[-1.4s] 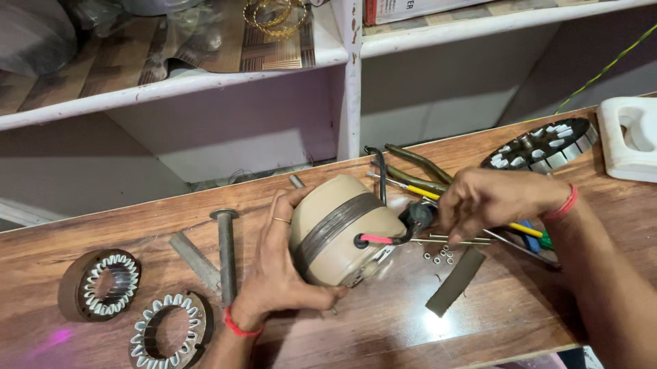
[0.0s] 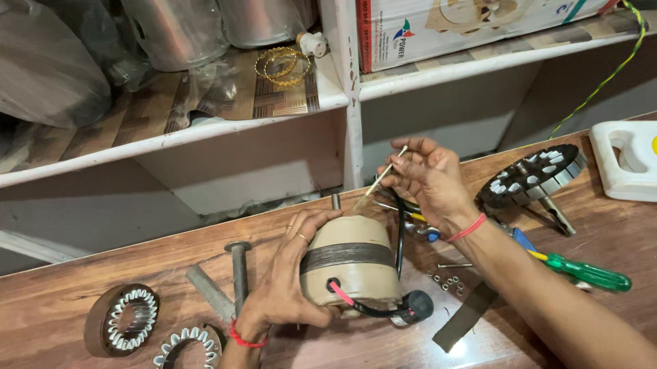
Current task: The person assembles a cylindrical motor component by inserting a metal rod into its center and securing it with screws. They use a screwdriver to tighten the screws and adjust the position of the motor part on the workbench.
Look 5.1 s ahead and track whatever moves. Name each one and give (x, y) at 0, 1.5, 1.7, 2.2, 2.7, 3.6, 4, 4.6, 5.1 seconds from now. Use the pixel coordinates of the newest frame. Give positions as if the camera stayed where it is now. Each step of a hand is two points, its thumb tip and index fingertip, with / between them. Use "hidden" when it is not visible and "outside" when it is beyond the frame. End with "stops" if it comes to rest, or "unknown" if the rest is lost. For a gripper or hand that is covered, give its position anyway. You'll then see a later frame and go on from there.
beige cylindrical motor: (349, 264) (355, 265) (354, 264) (355, 261) (356, 261) (356, 263) (355, 261) (357, 258) (375, 250)
black and white capacitor: (414, 307) (421, 311) (421, 311) (421, 311) (421, 311) (421, 311) (421, 311) (420, 307) (430, 305)
long thin metal bolt: (384, 173) (362, 196) (366, 211) (364, 210) (364, 210) (364, 212) (362, 209) (358, 206) hidden
left hand: (332, 310)/(336, 215) (350, 314)/(343, 207) (348, 313)/(343, 207) (351, 310)/(338, 207) (351, 309)/(339, 208) (355, 311)/(343, 211) (354, 310)/(340, 209) (369, 303)/(334, 208) (390, 277)/(343, 181)
right hand: (396, 157)/(393, 144) (361, 191)/(344, 179) (363, 202)/(348, 200) (369, 209)/(353, 202) (365, 204)/(362, 209) (359, 201)/(371, 214) (365, 202)/(359, 209) (364, 204)/(359, 206) (377, 184)/(379, 196)

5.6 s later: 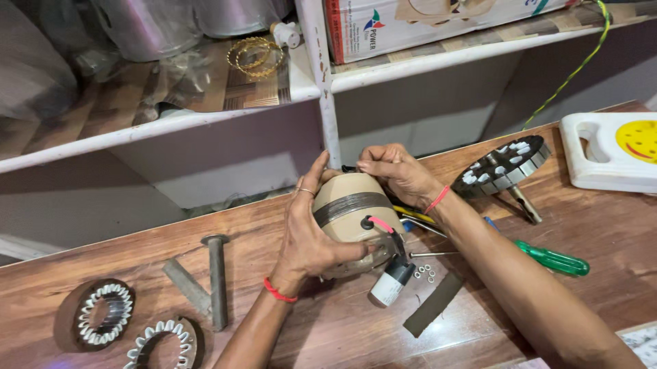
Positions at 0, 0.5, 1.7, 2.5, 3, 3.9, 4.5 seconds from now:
beige cylindrical motor: (354, 217) (354, 210) (345, 222) (346, 235) (338, 233) (327, 237) (324, 240)
black and white capacitor: (392, 282) (390, 273) (408, 323) (329, 306) (307, 309) (302, 312) (288, 315)
long thin metal bolt: (433, 254) (433, 254) (433, 254) (433, 254) (437, 220) (443, 157) (373, 170)
left hand: (372, 242)/(324, 153) (367, 239)/(331, 159) (360, 247)/(320, 162) (381, 244)/(305, 173) (329, 279)/(332, 166) (289, 286)/(317, 178) (279, 283)/(320, 190)
right hand: (361, 165)/(365, 175) (358, 165)/(352, 171) (408, 293)/(414, 286) (425, 270)/(423, 259) (432, 244)/(427, 230) (453, 148)/(453, 142) (381, 160)/(379, 140)

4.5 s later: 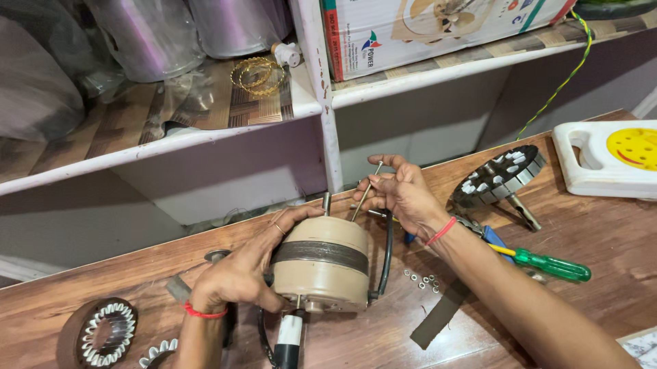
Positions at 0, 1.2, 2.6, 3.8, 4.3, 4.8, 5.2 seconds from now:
black and white capacitor: (288, 341) (296, 345) (275, 348) stops
long thin metal bolt: (366, 191) (360, 205) (348, 192) (355, 198) stops
left hand: (278, 309)/(316, 213) (296, 313)/(329, 210) (338, 300)/(331, 201) (349, 305)/(345, 210) (341, 302)/(340, 212) (341, 309)/(341, 216) (342, 305)/(345, 222)
right hand: (373, 180)/(370, 160) (364, 197)/(352, 184) (351, 183)/(339, 171) (359, 191)/(353, 189) (358, 194)/(344, 185) (360, 194)/(350, 187) (351, 193)/(340, 178)

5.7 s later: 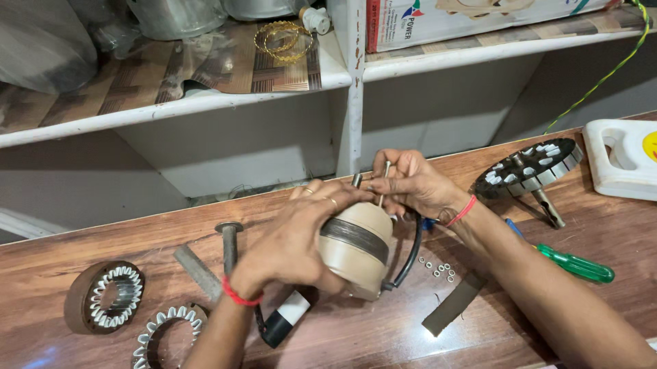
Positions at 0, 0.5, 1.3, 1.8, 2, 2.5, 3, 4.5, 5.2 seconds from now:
beige cylindrical motor: (351, 245) (344, 251) (341, 240) (344, 243) (346, 243) (346, 240) (353, 239) (320, 223) (320, 222)
black and white capacitor: (285, 318) (281, 319) (283, 319) (283, 319) (283, 319) (283, 319) (283, 319) (274, 332) (270, 337)
long thin metal bolt: (384, 183) (379, 206) (368, 193) (370, 197) hidden hidden hidden hidden hidden
left hand: (340, 286)/(367, 198) (325, 295)/(363, 200) (335, 283)/(354, 190) (336, 288)/(358, 194) (337, 288)/(356, 194) (347, 281)/(356, 188) (357, 283)/(354, 186) (276, 263)/(305, 173) (278, 262)/(303, 179)
right hand: (377, 182)/(379, 179) (374, 197)/(376, 208) (363, 182)/(355, 184) (366, 188)/(366, 203) (365, 188)/(358, 206) (365, 192)/(370, 197) (363, 202)/(377, 201) (439, 167)/(433, 176) (446, 222)/(438, 207)

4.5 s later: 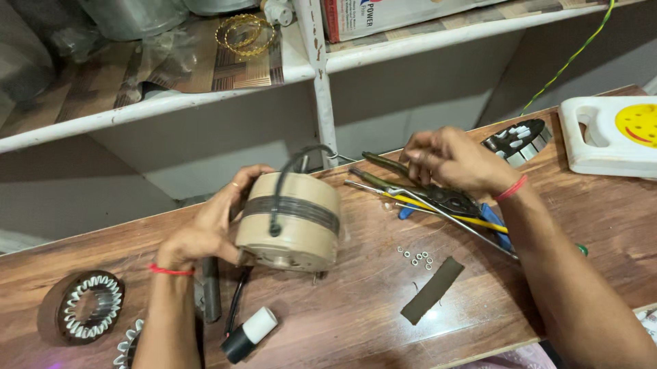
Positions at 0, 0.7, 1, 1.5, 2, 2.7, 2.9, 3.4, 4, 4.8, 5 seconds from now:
black and white capacitor: (249, 334) (248, 339) (248, 339) (248, 339) (248, 350) (245, 339) (240, 348) stops
long thin metal bolt: hidden hidden hidden hidden (375, 159) (357, 181) (359, 179) (358, 180) (356, 183) (348, 189) (347, 186)
left hand: (247, 264)/(273, 171) (248, 264)/(271, 177) (246, 266)/(275, 178) (229, 271)/(264, 168) (244, 267)/(264, 166) (240, 265)/(277, 170) (239, 267)/(275, 171) (236, 270)/(276, 172) (240, 270)/(275, 172) (235, 272)/(274, 171) (235, 270)/(274, 173)
right hand: (409, 155)/(405, 165) (418, 211)/(410, 196) (412, 219)/(401, 204) (391, 184)/(395, 167) (393, 128)/(387, 125) (376, 143)/(369, 141) (379, 143)/(372, 141) (376, 146)/(368, 145) (374, 150)/(368, 150) (349, 175)/(340, 170) (348, 176)/(338, 170)

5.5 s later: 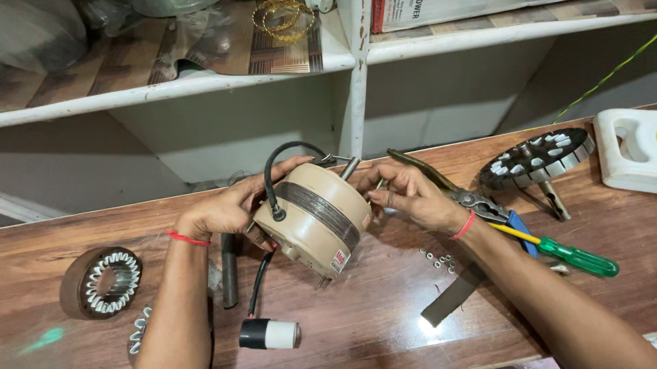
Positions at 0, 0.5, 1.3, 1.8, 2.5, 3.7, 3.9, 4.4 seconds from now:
beige cylindrical motor: (314, 217) (315, 216) (316, 215) (343, 214) (348, 208) stops
black and white capacitor: (269, 334) (269, 334) (268, 338) (269, 356) outside hidden hidden hidden
left hand: (266, 253)/(309, 160) (266, 255)/(311, 159) (273, 260)/(309, 165) (313, 270)/(304, 171) (390, 261)/(300, 151) (376, 246)/(316, 154) stops
right hand: (376, 194)/(364, 190) (371, 196)/(368, 187) (372, 197)/(367, 193) (378, 189)/(369, 175) (426, 250)/(414, 240) (400, 234)/(405, 227) (399, 231)/(403, 223) (392, 231)/(404, 222)

